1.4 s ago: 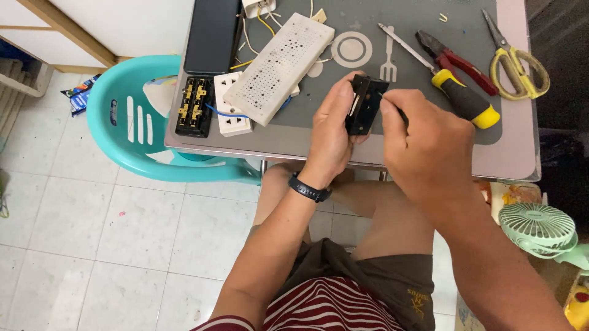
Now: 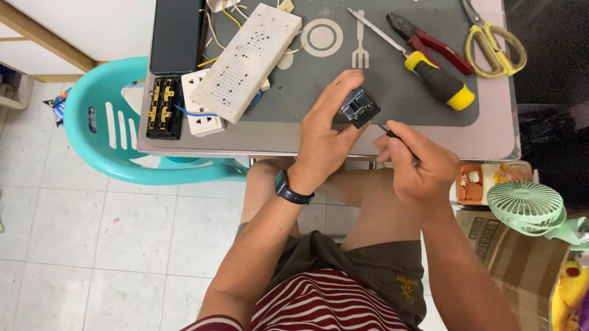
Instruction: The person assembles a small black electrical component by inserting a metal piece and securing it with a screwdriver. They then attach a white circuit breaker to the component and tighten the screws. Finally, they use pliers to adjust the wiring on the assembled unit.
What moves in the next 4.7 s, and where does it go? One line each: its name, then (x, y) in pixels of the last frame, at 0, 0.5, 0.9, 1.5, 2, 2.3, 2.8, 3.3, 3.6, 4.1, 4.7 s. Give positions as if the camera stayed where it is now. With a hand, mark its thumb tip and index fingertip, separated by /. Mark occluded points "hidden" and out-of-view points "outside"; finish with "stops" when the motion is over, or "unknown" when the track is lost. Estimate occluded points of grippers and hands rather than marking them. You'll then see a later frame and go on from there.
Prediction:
black circuit breaker body: (361, 109) (360, 107) (361, 103) (337, 96) (337, 95) (335, 93) (350, 98) (350, 96) (364, 35) (347, 70) (345, 76)
small black screwdriver: (396, 138) (391, 142) (403, 127) (418, 131) (381, 114) (368, 107) (393, 97) (396, 114) (400, 95) (423, 115) (401, 103)
left hand: (371, 115)/(362, 76) (373, 115)/(358, 74) (374, 115)/(366, 70) (342, 101)/(334, 62) (341, 98)/(332, 59) (344, 100)/(333, 59) (349, 100)/(341, 60) (362, 111)/(362, 56) (372, 55)/(353, 0) (350, 76)/(344, 38) (349, 81)/(340, 48)
right hand: (396, 139)/(389, 125) (391, 142)/(386, 130) (398, 124)/(391, 116) (416, 128)/(412, 120) (375, 111)/(372, 103) (365, 104)/(361, 99) (391, 97)/(382, 90) (396, 117)/(386, 103) (415, 118)/(403, 103) (422, 120)/(422, 102) (401, 103)/(397, 94)

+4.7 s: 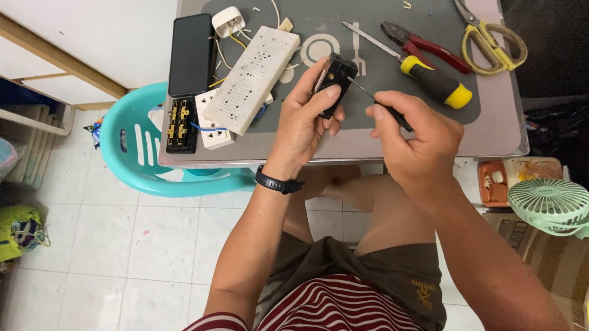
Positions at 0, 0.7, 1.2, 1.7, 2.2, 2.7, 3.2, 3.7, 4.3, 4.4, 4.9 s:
black circuit breaker body: (336, 85) (322, 81) (320, 78) (317, 76) (322, 81) (350, 93) (358, 95) (363, 99) (362, 95) (365, 92) (358, 101)
black breaker cover with white label: hidden hidden hidden hidden hidden (344, 86) (357, 83) (360, 88) (361, 85) (365, 83) (366, 54)
small black screwdriver: (384, 106) (361, 113) (362, 105) (352, 113) (359, 83) (394, 108) (399, 107) (401, 110) (401, 106) (404, 105) (404, 110)
left hand: (338, 89)/(331, 59) (316, 84)/(304, 60) (312, 83)/(299, 59) (311, 83)/(294, 57) (322, 92)/(299, 54) (346, 110)/(355, 71) (359, 102)/(370, 84) (364, 108)/(373, 90) (362, 103)/(372, 89) (365, 102)/(376, 85) (364, 75)/(370, 46)
right hand: (384, 105)/(379, 98) (357, 111)/(343, 102) (342, 87)/(338, 120) (326, 102)/(326, 109) (350, 83)/(353, 87) (352, 114)/(351, 96) (359, 111)/(357, 90) (362, 116)/(358, 100) (362, 113)/(359, 91) (364, 112)/(362, 89) (364, 119)/(365, 91)

